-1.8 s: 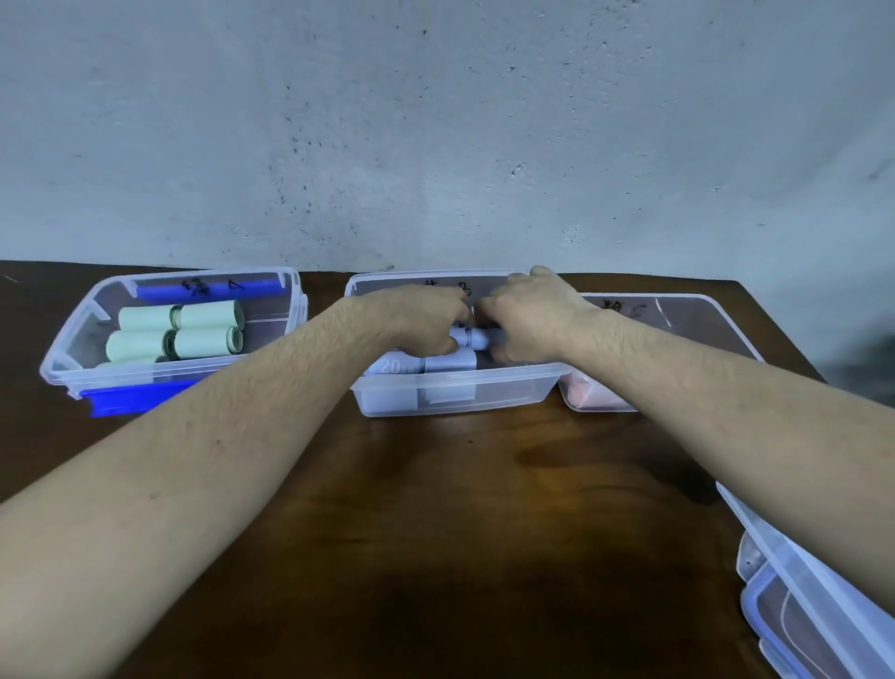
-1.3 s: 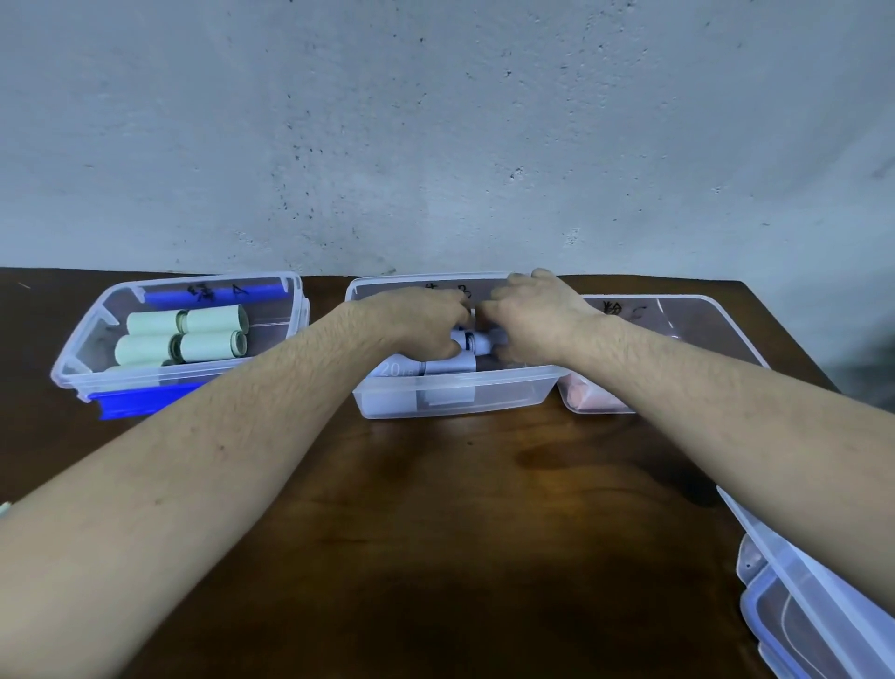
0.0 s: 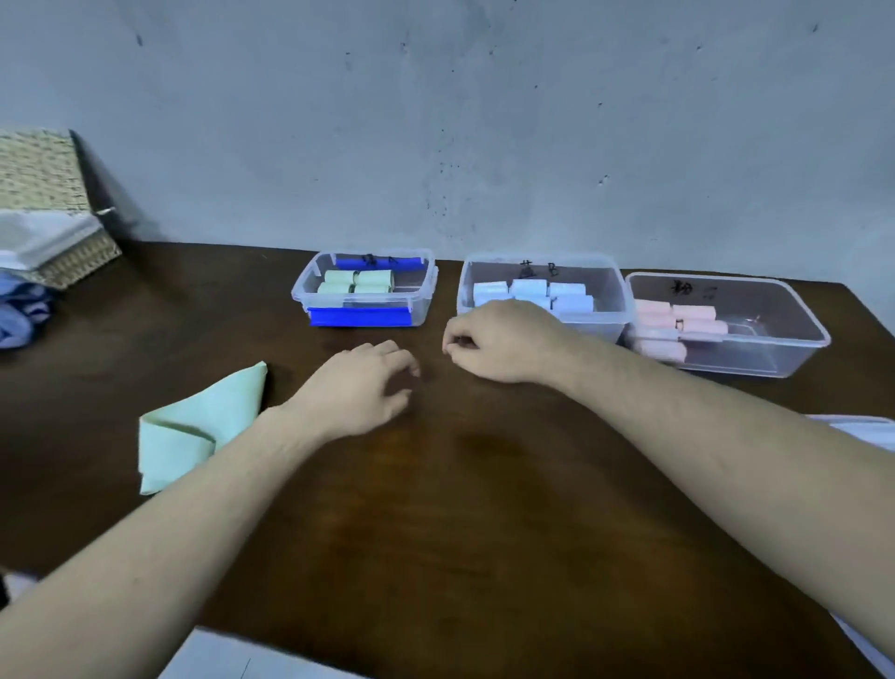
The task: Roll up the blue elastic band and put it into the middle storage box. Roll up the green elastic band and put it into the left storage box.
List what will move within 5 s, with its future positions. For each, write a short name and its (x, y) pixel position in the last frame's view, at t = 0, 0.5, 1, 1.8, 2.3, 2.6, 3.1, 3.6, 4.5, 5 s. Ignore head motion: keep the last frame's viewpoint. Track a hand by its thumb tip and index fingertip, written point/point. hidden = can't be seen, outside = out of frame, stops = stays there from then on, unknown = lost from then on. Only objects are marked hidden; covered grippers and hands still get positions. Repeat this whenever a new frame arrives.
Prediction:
green elastic band: (196, 427) (153, 423) (175, 434) (365, 461) (486, 541) (521, 525) (528, 510) (539, 534) (512, 574) (509, 588)
left hand: (411, 393)/(418, 377) (247, 434)/(263, 391) (263, 424)/(262, 378) (442, 423)/(428, 353) (526, 419)/(553, 403) (533, 459)/(561, 407) (554, 378)/(562, 385) (531, 420)/(520, 414) (546, 619)/(568, 571) (528, 678)/(549, 646)
right hand: (450, 341)/(447, 351) (333, 422)/(365, 435) (351, 456)/(370, 468) (448, 378)/(434, 378) (530, 342)/(524, 344) (522, 427)/(537, 435) (546, 462)/(537, 464) (566, 490)/(576, 466) (557, 628)/(551, 586) outside/(557, 647)

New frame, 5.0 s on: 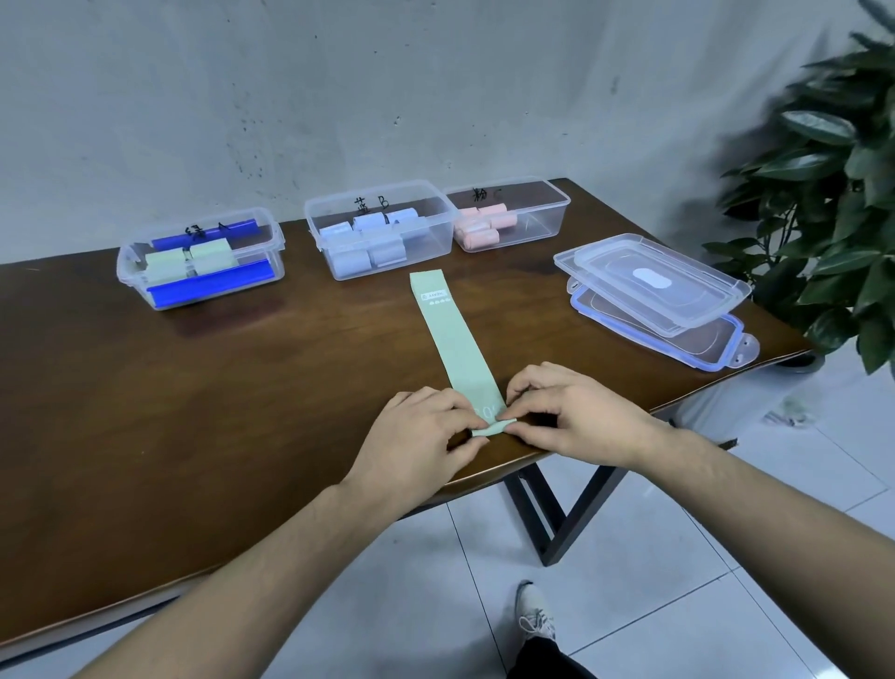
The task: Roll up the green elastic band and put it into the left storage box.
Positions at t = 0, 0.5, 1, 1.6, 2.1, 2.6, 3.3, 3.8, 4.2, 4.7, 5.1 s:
green elastic band: (460, 353) (458, 356) (457, 355) (455, 351) (454, 347) (453, 342) (453, 336) (452, 330) (451, 328) (450, 336) (449, 335)
left hand: (488, 435)/(491, 417) (480, 448)/(482, 432) (477, 431)/(484, 423) (470, 423)/(476, 421) (469, 410)/(475, 408) (466, 406)/(470, 397) (464, 398)/(465, 390) (460, 388)/(464, 378) (459, 387)/(460, 372) (470, 388)/(470, 377) (465, 380)/(464, 368)
right hand: (506, 428)/(496, 418) (500, 440)/(491, 430) (500, 438)/(491, 427) (495, 417)/(489, 419) (491, 422)/(482, 413) (488, 413)/(473, 397) (484, 404)/(467, 388) (480, 392)/(463, 376) (478, 384)/(465, 373) (482, 390)/(464, 379) (481, 392)/(465, 377)

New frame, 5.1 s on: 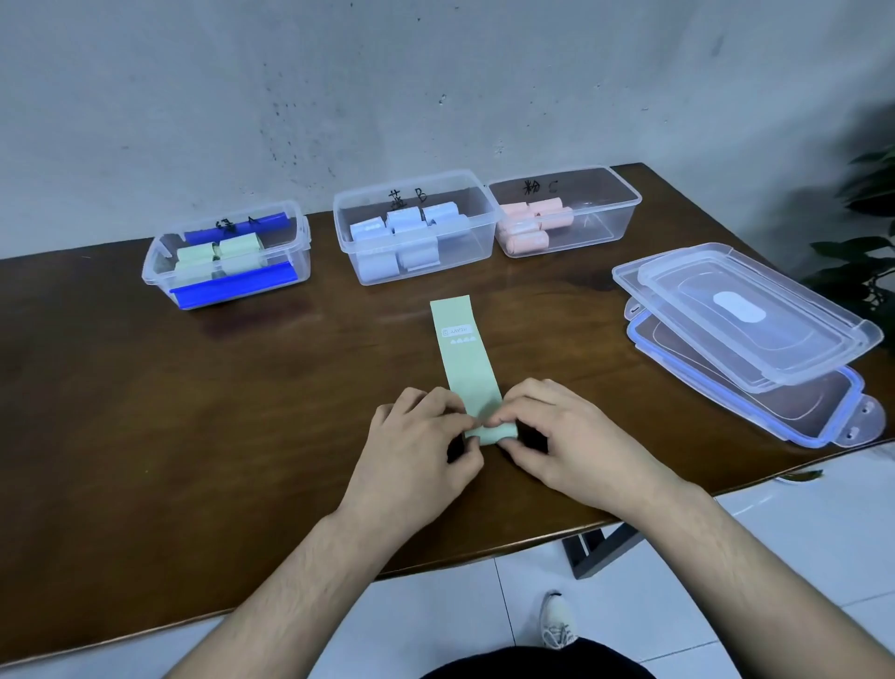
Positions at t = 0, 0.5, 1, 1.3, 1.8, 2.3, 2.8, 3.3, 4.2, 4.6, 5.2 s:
green elastic band: (468, 372) (468, 366) (467, 361) (465, 358) (465, 354) (473, 367) (470, 364) (469, 354) (467, 343) (466, 337) (464, 331)
left hand: (481, 432)/(484, 410) (479, 430)/(476, 414) (467, 424)/(472, 409) (465, 405)/(469, 396) (466, 413)/(468, 391) (475, 415)/(474, 394) (467, 407)/(468, 383) (464, 394)/(466, 372) (460, 380)/(461, 356) (453, 359)/(458, 339) (446, 344)/(451, 325)
right hand: (501, 444)/(483, 423) (500, 435)/(483, 409) (494, 414)/(476, 398) (497, 414)/(479, 392) (492, 402)/(474, 378) (496, 413)/(479, 392) (492, 406)/(473, 386) (488, 400)/(472, 377) (478, 370)/(463, 349) (477, 363)/(463, 342) (472, 352)/(457, 327)

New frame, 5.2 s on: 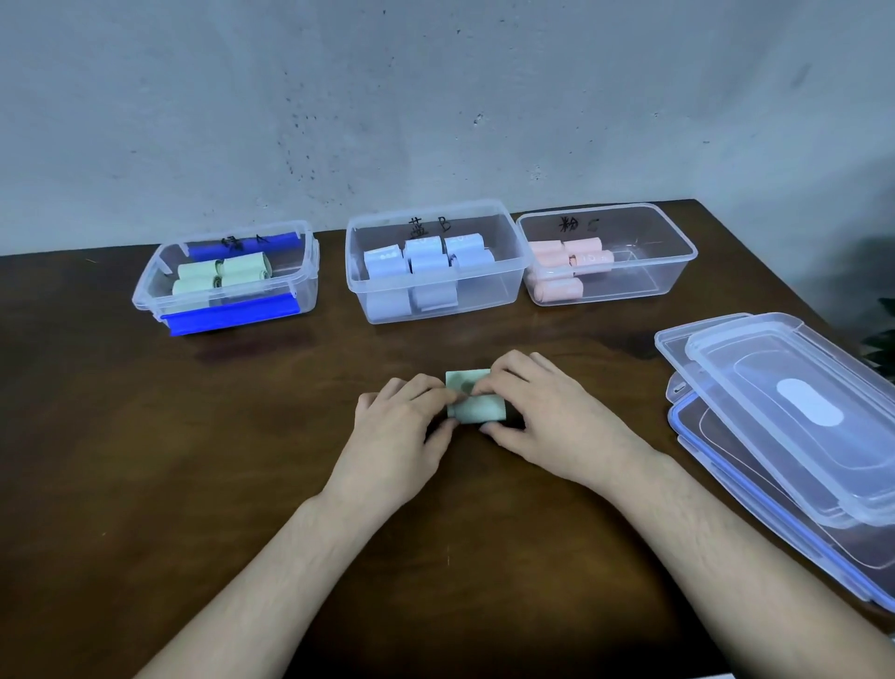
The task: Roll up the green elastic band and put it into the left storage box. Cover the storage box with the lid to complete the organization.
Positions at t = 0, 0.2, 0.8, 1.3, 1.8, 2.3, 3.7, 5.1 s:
green elastic band: (475, 400) (473, 397) (476, 381) (440, 332) (297, 317) (173, 248) (206, 271) hidden
left hand: (453, 413)/(462, 389) (458, 416)/(460, 385) (454, 382)/(468, 351) (449, 339)/(445, 340) (309, 325)/(309, 301) (184, 262)/(176, 227) (204, 256)/(218, 271) (714, 439)/(729, 419)
right hand: (483, 426)/(469, 394) (481, 413)/(472, 390) (479, 392)/(467, 366) (446, 352)/(446, 329) (332, 326)/(321, 297) (208, 258)/(204, 246) (237, 243)/(244, 251) (751, 429)/(775, 430)

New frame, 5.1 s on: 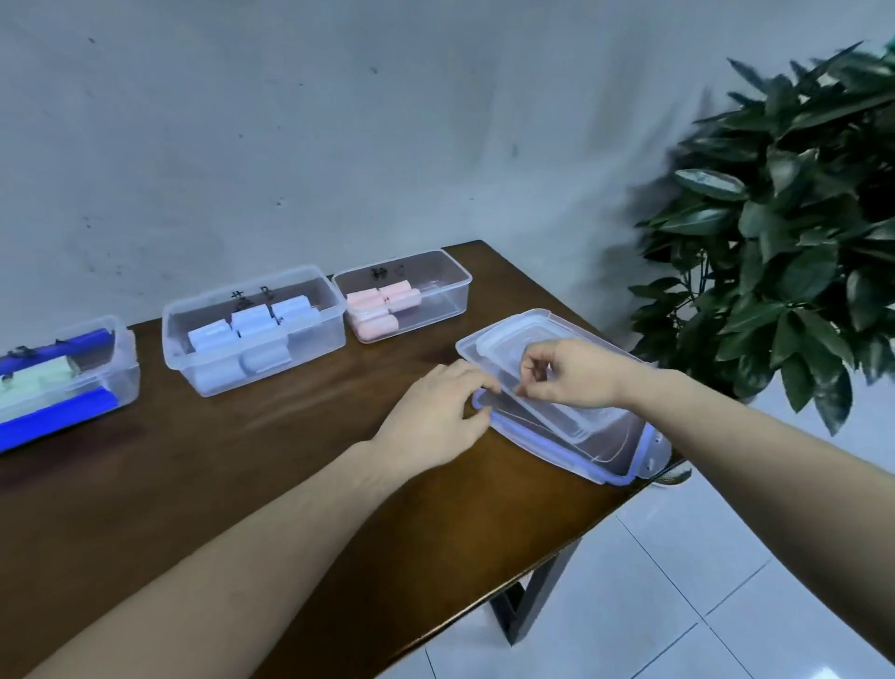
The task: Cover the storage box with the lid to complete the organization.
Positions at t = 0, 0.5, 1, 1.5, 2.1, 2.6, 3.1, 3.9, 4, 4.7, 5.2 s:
clear lid with blue label: (545, 361) (542, 361) (416, 315) (257, 361) (57, 351) (73, 359) (82, 366) (84, 373) (88, 376) (85, 383) (52, 382)
left hand: (491, 406)/(500, 389) (506, 395)/(513, 358) (410, 343)/(363, 277) (117, 367)/(130, 353) outside outside outside outside/(16, 385) outside/(12, 389) outside/(21, 399) outside/(25, 392)
right hand: (516, 392)/(529, 387) (551, 396)/(565, 385) (465, 285)/(465, 284) (229, 302)/(244, 280) (68, 304)/(94, 275) (92, 316)/(113, 308) (104, 331)/(102, 310) (11, 328)/(75, 335) (20, 325)/(88, 334) (19, 329)/(71, 341) (54, 322)/(62, 332)

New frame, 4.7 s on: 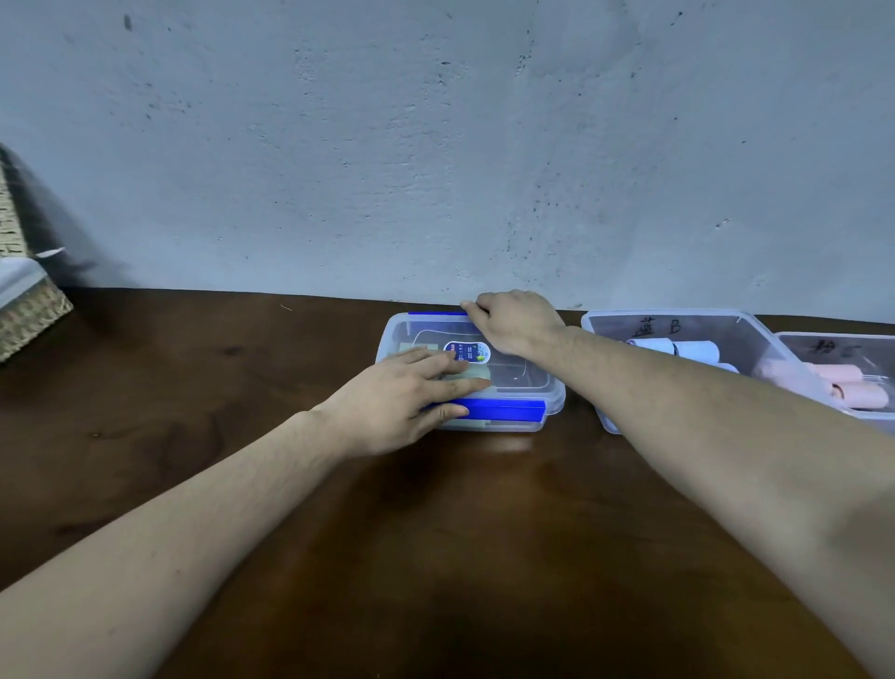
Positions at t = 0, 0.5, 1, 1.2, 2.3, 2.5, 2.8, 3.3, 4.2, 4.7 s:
clear lid with blue label: (471, 357) (468, 355) (445, 354) stops
plain clear lid: outside outside outside outside outside outside outside (733, 321) (666, 366) (673, 387)
left hand: (463, 404)/(479, 378) (490, 411)/(504, 382) (811, 495)/(825, 485) outside outside outside (860, 451)/(868, 461) (696, 306)/(659, 276) (598, 362)/(603, 353) (611, 367)/(593, 337)
right hand: (468, 300)/(484, 318) (523, 312)/(510, 318) (842, 427)/(802, 419) outside outside outside outside outside (837, 376)/(788, 352) (848, 410)/(800, 377)

